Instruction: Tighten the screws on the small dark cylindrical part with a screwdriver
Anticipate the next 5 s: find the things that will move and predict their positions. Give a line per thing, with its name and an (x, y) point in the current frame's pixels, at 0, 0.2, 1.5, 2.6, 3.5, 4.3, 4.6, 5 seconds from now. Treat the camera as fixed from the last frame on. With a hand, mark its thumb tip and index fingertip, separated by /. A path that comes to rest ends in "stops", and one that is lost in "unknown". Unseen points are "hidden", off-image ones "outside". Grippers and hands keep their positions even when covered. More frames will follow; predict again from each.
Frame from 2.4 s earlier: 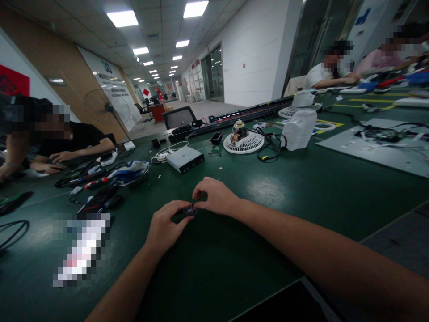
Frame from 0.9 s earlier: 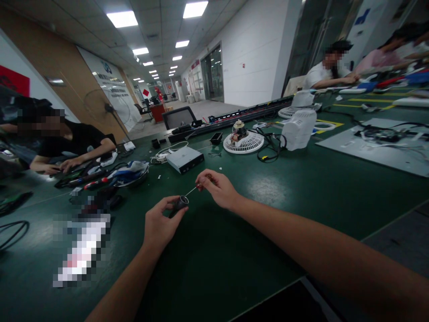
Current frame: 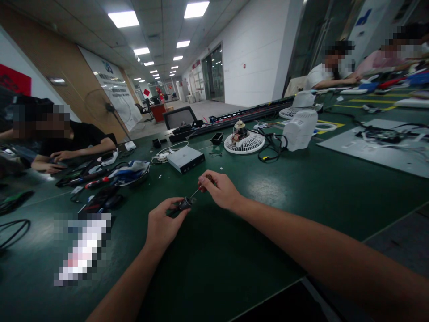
thin red-handled screwdriver: (201, 186) (203, 186) (219, 181) (217, 181) (217, 186) (216, 180) stops
small round metal cap: (194, 200) (201, 195) (191, 202) (192, 203) hidden (190, 202) (192, 204) (194, 209)
left hand: (187, 209)/(184, 200) (188, 210)/(184, 200) (187, 211)/(185, 202) (188, 212)/(185, 202) (187, 213)/(186, 204) (189, 211)/(183, 197) (190, 213)/(186, 198) (192, 217)/(194, 206)
right hand: (199, 177)/(199, 186) (200, 176)/(200, 186) (192, 202)/(193, 200) (194, 206)/(193, 199) (194, 217)/(194, 208) (193, 206)/(191, 201) (195, 204)/(192, 201) (194, 209)/(194, 202)

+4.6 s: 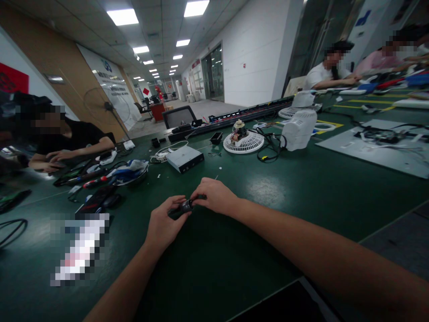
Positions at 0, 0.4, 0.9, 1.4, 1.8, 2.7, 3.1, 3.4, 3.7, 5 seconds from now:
thin red-handled screwdriver: (214, 180) (215, 181) (202, 192) (199, 184) (197, 186) (198, 187) (199, 186) (198, 185) (197, 184) (222, 178)
small round metal cap: (190, 203) (192, 208) (190, 203) (183, 199) (184, 200) (186, 201) (185, 200) (186, 202) (184, 200) (201, 202)
left hand: (189, 213)/(185, 197) (191, 216)/(192, 206) (187, 211)/(186, 200) (182, 207)/(178, 197) (184, 208)/(181, 198) stops
right hand: (193, 204)/(190, 201) (193, 208)/(193, 202) (199, 196)/(192, 192) (198, 179)/(195, 181) (195, 181)/(196, 185) (197, 178)/(197, 184) (197, 179)/(197, 184) (197, 178)/(197, 184) (197, 178)/(197, 183) (197, 193)/(196, 192)

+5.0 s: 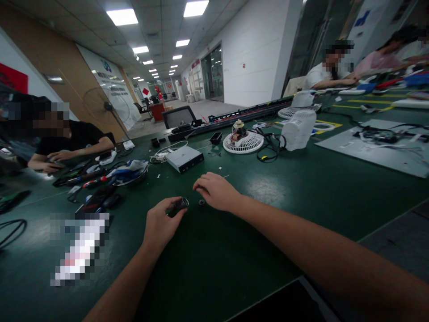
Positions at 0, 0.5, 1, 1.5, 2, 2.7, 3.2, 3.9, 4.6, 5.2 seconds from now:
small dark cylindrical part: (178, 207) (178, 207) (180, 209) (183, 210) (183, 211) (186, 212) (186, 212) (175, 205) (178, 206) (179, 208)
thin red-handled screwdriver: (222, 178) (220, 182) (219, 182) (218, 182) (216, 182) (214, 184) (215, 184) (200, 184) stops
small round metal cap: (201, 202) (197, 196) (190, 202) (192, 207) (191, 208) (192, 210) (192, 211) (181, 201) (184, 202) (185, 203)
left hand: (184, 209)/(182, 198) (185, 210)/(183, 199) (188, 211)/(186, 199) (190, 216)/(190, 204) (189, 215)/(189, 202) (190, 216)/(191, 206) (189, 216)/(191, 207) (182, 206)/(175, 194) (185, 209)/(178, 196) (186, 210)/(180, 197)
right hand: (197, 192)/(195, 192) (196, 197)/(194, 195) (192, 202)/(188, 200) (192, 207)/(193, 201) (192, 204)/(193, 203) (192, 213)/(193, 205) (192, 210)/(192, 205) (199, 176)/(196, 181) stops

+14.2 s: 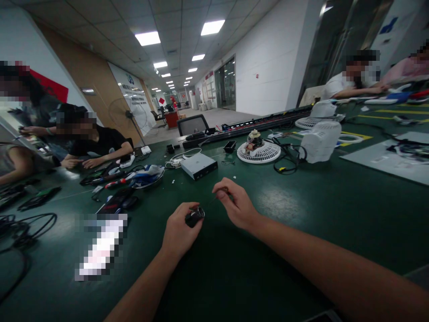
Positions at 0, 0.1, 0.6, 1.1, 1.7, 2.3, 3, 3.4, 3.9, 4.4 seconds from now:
thin red-handled screwdriver: (225, 191) (217, 197) (215, 193) (215, 194) (215, 198) (212, 199) (212, 198) (218, 199) (241, 188) (242, 194)
right hand: (217, 192)/(214, 197) (219, 189)/(215, 195) (217, 185)/(215, 192) (216, 186)/(215, 192) (215, 189)/(214, 196) (211, 195)/(209, 198) (212, 191)/(211, 196) (212, 196)/(212, 200) (219, 197)/(214, 196) (214, 204)/(214, 204)

